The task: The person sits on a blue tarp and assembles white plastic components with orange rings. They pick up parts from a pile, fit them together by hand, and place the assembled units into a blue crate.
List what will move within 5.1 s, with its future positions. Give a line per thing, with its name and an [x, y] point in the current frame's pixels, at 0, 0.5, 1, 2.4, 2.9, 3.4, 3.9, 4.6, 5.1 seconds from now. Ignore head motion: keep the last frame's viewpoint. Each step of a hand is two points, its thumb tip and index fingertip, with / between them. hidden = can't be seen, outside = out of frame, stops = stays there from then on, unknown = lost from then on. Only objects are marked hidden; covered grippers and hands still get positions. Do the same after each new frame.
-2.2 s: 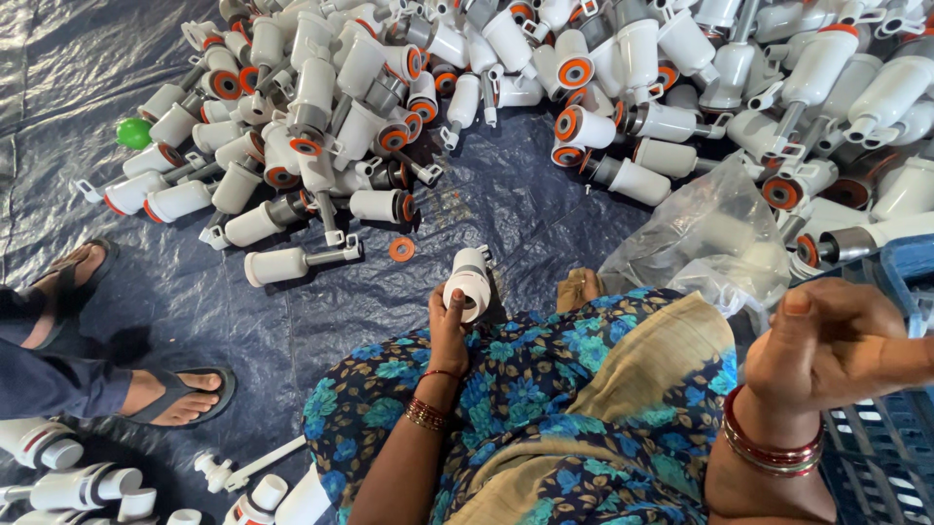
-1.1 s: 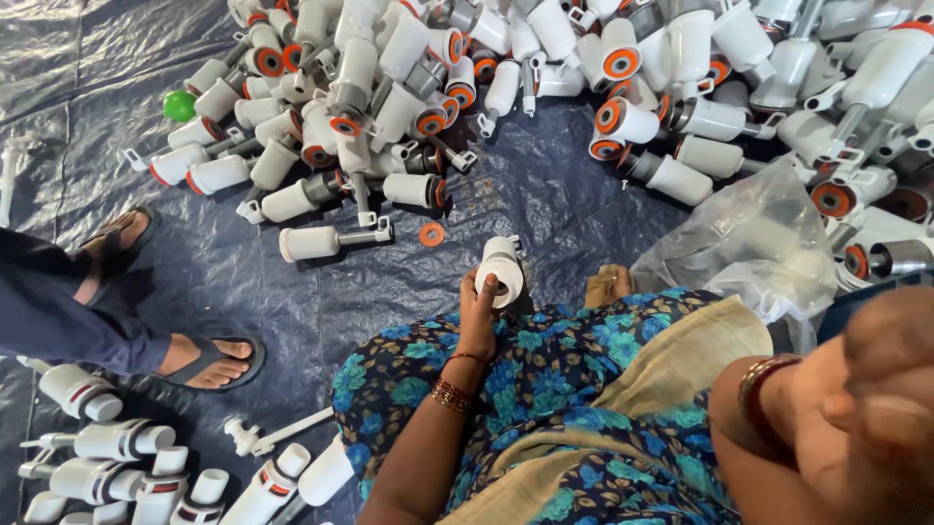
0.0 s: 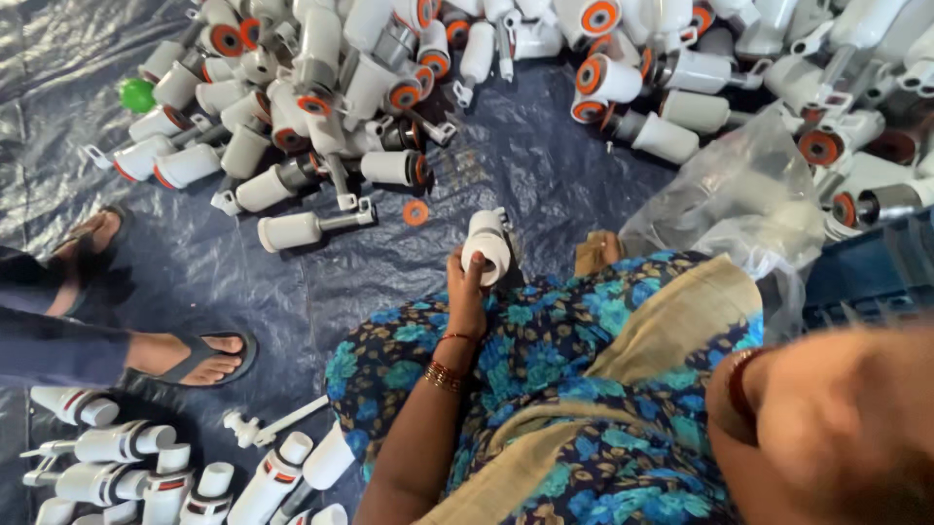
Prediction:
grey valve stem with white threaded base: [486, 254] [486, 249] [489, 222] [501, 187] [497, 190] [499, 194] [513, 204] [519, 210] [529, 228]
white plastic float cup: [486, 225] [488, 221] [534, 223] [535, 205] [534, 206] [538, 212] [545, 221] [549, 237] [560, 248]
small white loop cap: [502, 217] [503, 214] hidden [630, 240] [632, 238] [640, 244] [630, 242] hidden hidden
left hand: [475, 253]/[475, 244] [474, 248]/[475, 242] [425, 206]/[473, 196] [504, 177]/[500, 165] [499, 181]/[493, 161] [508, 188]/[503, 166] [532, 214]/[525, 167] [548, 225]/[537, 191] [555, 232]/[537, 197]
right hand: [785, 289]/[926, 312] [744, 218]/outside [530, 255]/[528, 170] [511, 236]/[533, 171] [511, 239]/[533, 172] [515, 244]/[542, 179] [506, 247]/[538, 179] [523, 270]/[517, 197] [523, 270]/[528, 191]

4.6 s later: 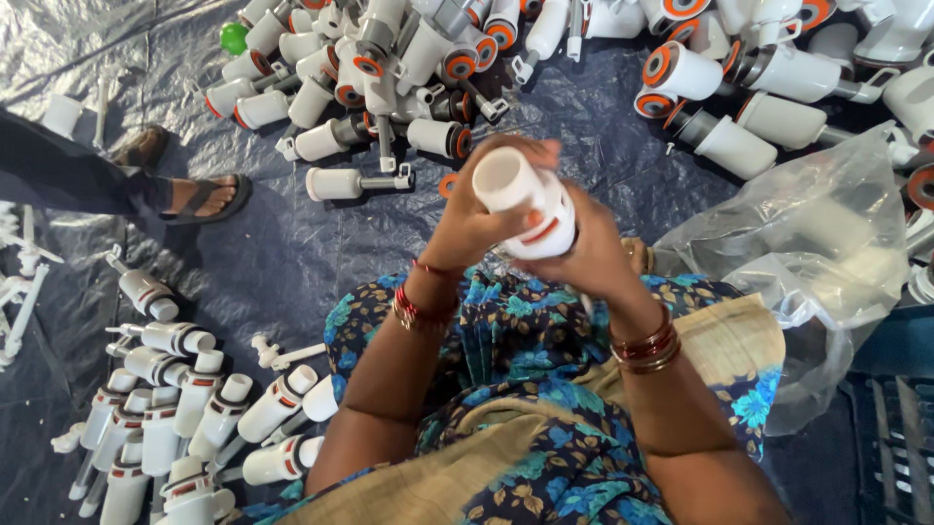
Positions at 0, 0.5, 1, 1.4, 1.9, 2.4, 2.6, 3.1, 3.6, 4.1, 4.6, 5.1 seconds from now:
grey valve stem with white threaded base: [522, 200] [527, 220] [528, 269] [514, 288] [534, 243] [529, 215] [523, 223] [515, 200] [516, 215] [517, 231] [461, 189] [466, 192]
white plastic float cup: [549, 233] [556, 248] hidden hidden hidden hidden hidden hidden hidden hidden [516, 222] [517, 228]
left hand: [537, 220]/[537, 183] [547, 229]/[535, 189] [533, 298]/[547, 247] [518, 306]/[551, 263] [548, 278]/[555, 238] [555, 227]/[545, 191] [545, 247]/[542, 206] [539, 192]/[511, 162] [538, 222]/[524, 186] [536, 254]/[532, 220] [459, 186]/[460, 159] [450, 192]/[455, 150]
right hand: [522, 263]/[533, 186] [519, 262]/[540, 182] [548, 333]/[524, 246] [539, 340]/[512, 231] [538, 306]/[521, 209] [514, 274]/[534, 186] [521, 282]/[533, 200] [506, 237]/[561, 176] [505, 256]/[554, 184] [505, 286]/[532, 206] [500, 277]/[535, 174] [492, 270]/[517, 189]

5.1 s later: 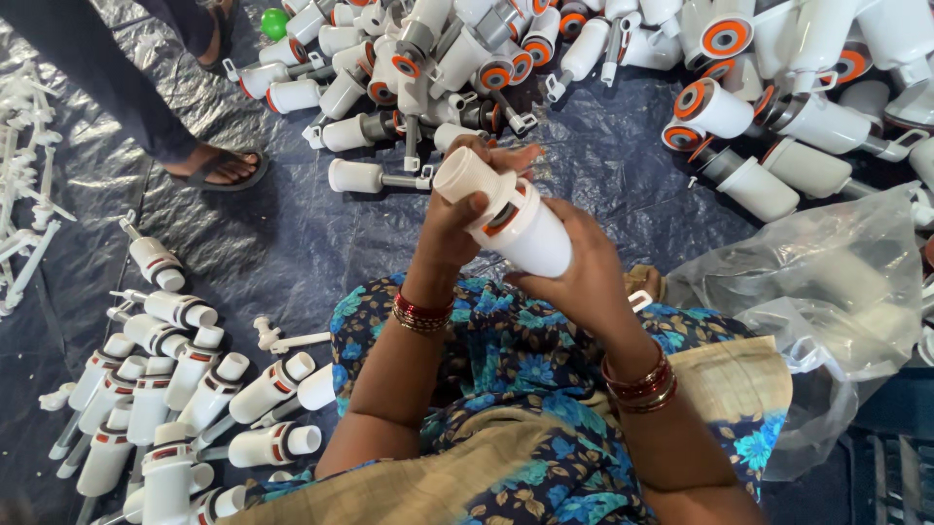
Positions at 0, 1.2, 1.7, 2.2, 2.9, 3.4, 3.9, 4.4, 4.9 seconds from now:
grey valve stem with white threaded base: [492, 201] [551, 194] [511, 203] [516, 230] [503, 212] [489, 209] [482, 178] [476, 173] [394, 176]
white plastic float cup: [539, 242] [580, 221] [548, 232] [547, 270] [548, 245] [544, 237] [554, 218] [545, 223] [474, 203]
small white loop cap: [638, 300] hidden hidden hidden hidden hidden hidden hidden [538, 217]
left hand: [479, 199]/[486, 158] [567, 228]/[533, 152] [531, 198]/[517, 176] [529, 246]/[524, 212] [518, 214]/[509, 184] [481, 189]/[472, 167] [418, 166]/[439, 146] [513, 201]/[535, 184] [432, 191]/[447, 166]
right hand: [507, 281]/[541, 204] [537, 236]/[577, 183] [519, 248]/[545, 189] [551, 298]/[534, 228] [540, 267]/[547, 207] [529, 262]/[544, 200] [540, 237]/[563, 183] [530, 253]/[548, 192] [540, 239]/[549, 205]

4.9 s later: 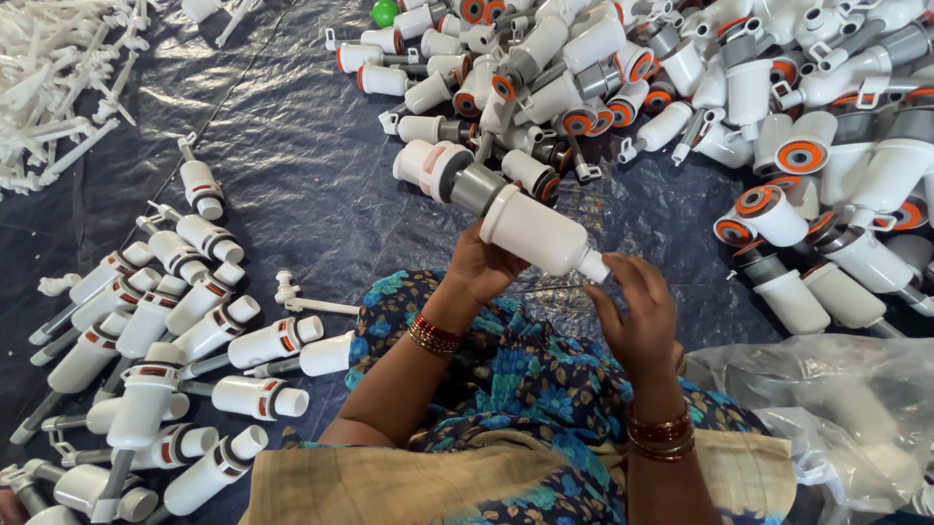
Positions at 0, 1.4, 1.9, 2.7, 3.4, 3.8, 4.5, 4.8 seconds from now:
grey valve stem with white threaded base: [470, 185] [506, 172] [484, 164] [476, 176] [485, 176] [478, 177] [472, 192] [485, 202]
white plastic float cup: [536, 233] [567, 237] [546, 244] [547, 235] [559, 241] [548, 243] [535, 249] [542, 264]
small white loop cap: [593, 265] [602, 275] [595, 301] [589, 286] [601, 293] [595, 291] [577, 304] [588, 309]
left hand: [500, 209]/[519, 192] [529, 216]/[525, 178] [508, 208]/[521, 177] [506, 202]/[509, 183] [500, 218]/[515, 177] [481, 189]/[495, 161] [466, 175]/[481, 166] [482, 191]/[496, 174]
right hand: [588, 286]/[608, 257] [615, 278]/[609, 256] [586, 311]/[609, 283] [570, 290]/[599, 269] [575, 296]/[616, 275] [570, 298]/[608, 272] [544, 326]/[594, 277] [599, 289]/[591, 274]

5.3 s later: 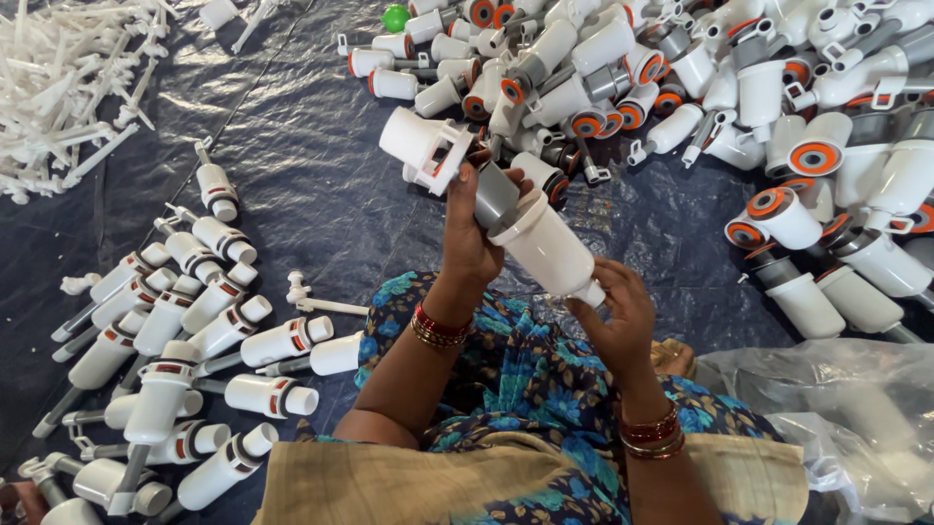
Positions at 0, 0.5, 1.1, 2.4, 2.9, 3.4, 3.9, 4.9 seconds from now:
grey valve stem with white threaded base: [486, 191] [495, 189] [498, 199] [482, 206] [498, 222] [485, 211] [471, 208] [477, 214]
white plastic float cup: [546, 246] [557, 246] [565, 251] [542, 251] [554, 264] [541, 256] [528, 250] [537, 253]
small white loop cap: [588, 293] [608, 289] [621, 284] [586, 289] [593, 295] [586, 285] [580, 282] [591, 282]
left hand: [464, 173]/[488, 158] [473, 170]/[495, 162] [485, 171]/[501, 172] [470, 173]/[473, 171] [490, 188]/[491, 190] [478, 178]/[479, 178] [458, 176]/[464, 179] [459, 180]/[481, 189]
right hand: [567, 301]/[584, 273] [591, 293]/[608, 264] [604, 296]/[624, 265] [565, 302]/[582, 267] [579, 283]/[597, 280] [588, 280]/[572, 279] [615, 282]/[593, 270] [580, 304]/[587, 284]

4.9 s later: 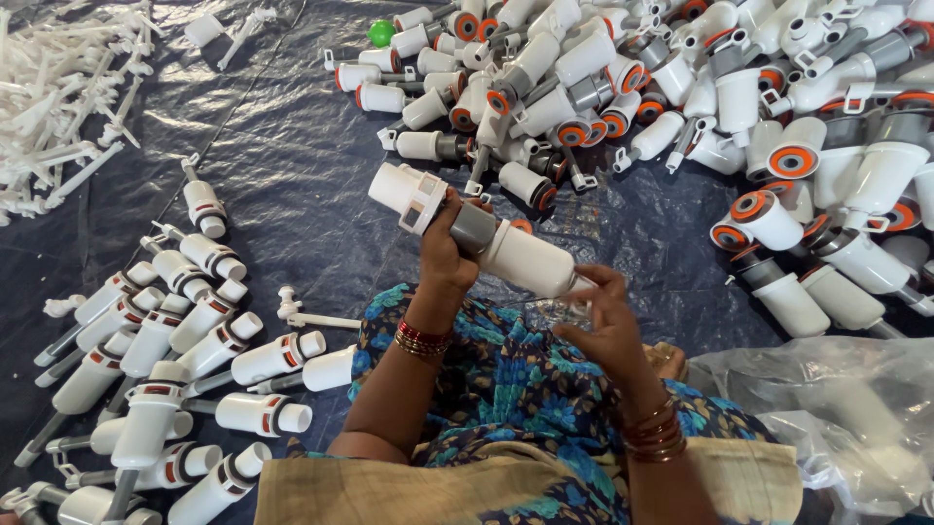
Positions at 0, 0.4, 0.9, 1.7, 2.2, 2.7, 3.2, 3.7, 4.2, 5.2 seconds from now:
grey valve stem with white threaded base: [467, 225] [466, 225] [471, 223] [474, 228] [466, 227] [462, 245] [451, 254] [476, 286] [487, 215] [620, 243]
white plastic float cup: [528, 261] [530, 265] [532, 262] [534, 268] [533, 262] [528, 281] [531, 287] [558, 339] outside outside
small white loop cap: [582, 289] [588, 293] [590, 291] [592, 284] [593, 288] [589, 303] [632, 307] hidden hidden hidden
left hand: [449, 191]/[470, 199] [448, 190]/[470, 198] [453, 190]/[464, 192] [457, 196]/[472, 199] [452, 199]/[457, 201] [441, 213]/[467, 221] [429, 224]/[454, 232] [453, 255]/[483, 262] [474, 186]/[504, 192] [639, 212]/[652, 225]
right hand: [572, 311]/[578, 291] [573, 300]/[586, 272] [593, 300]/[600, 279] [596, 288]/[595, 276] [616, 300]/[599, 279] [605, 300]/[582, 293] [628, 322]/[629, 290] [598, 368]/[624, 326] outside outside

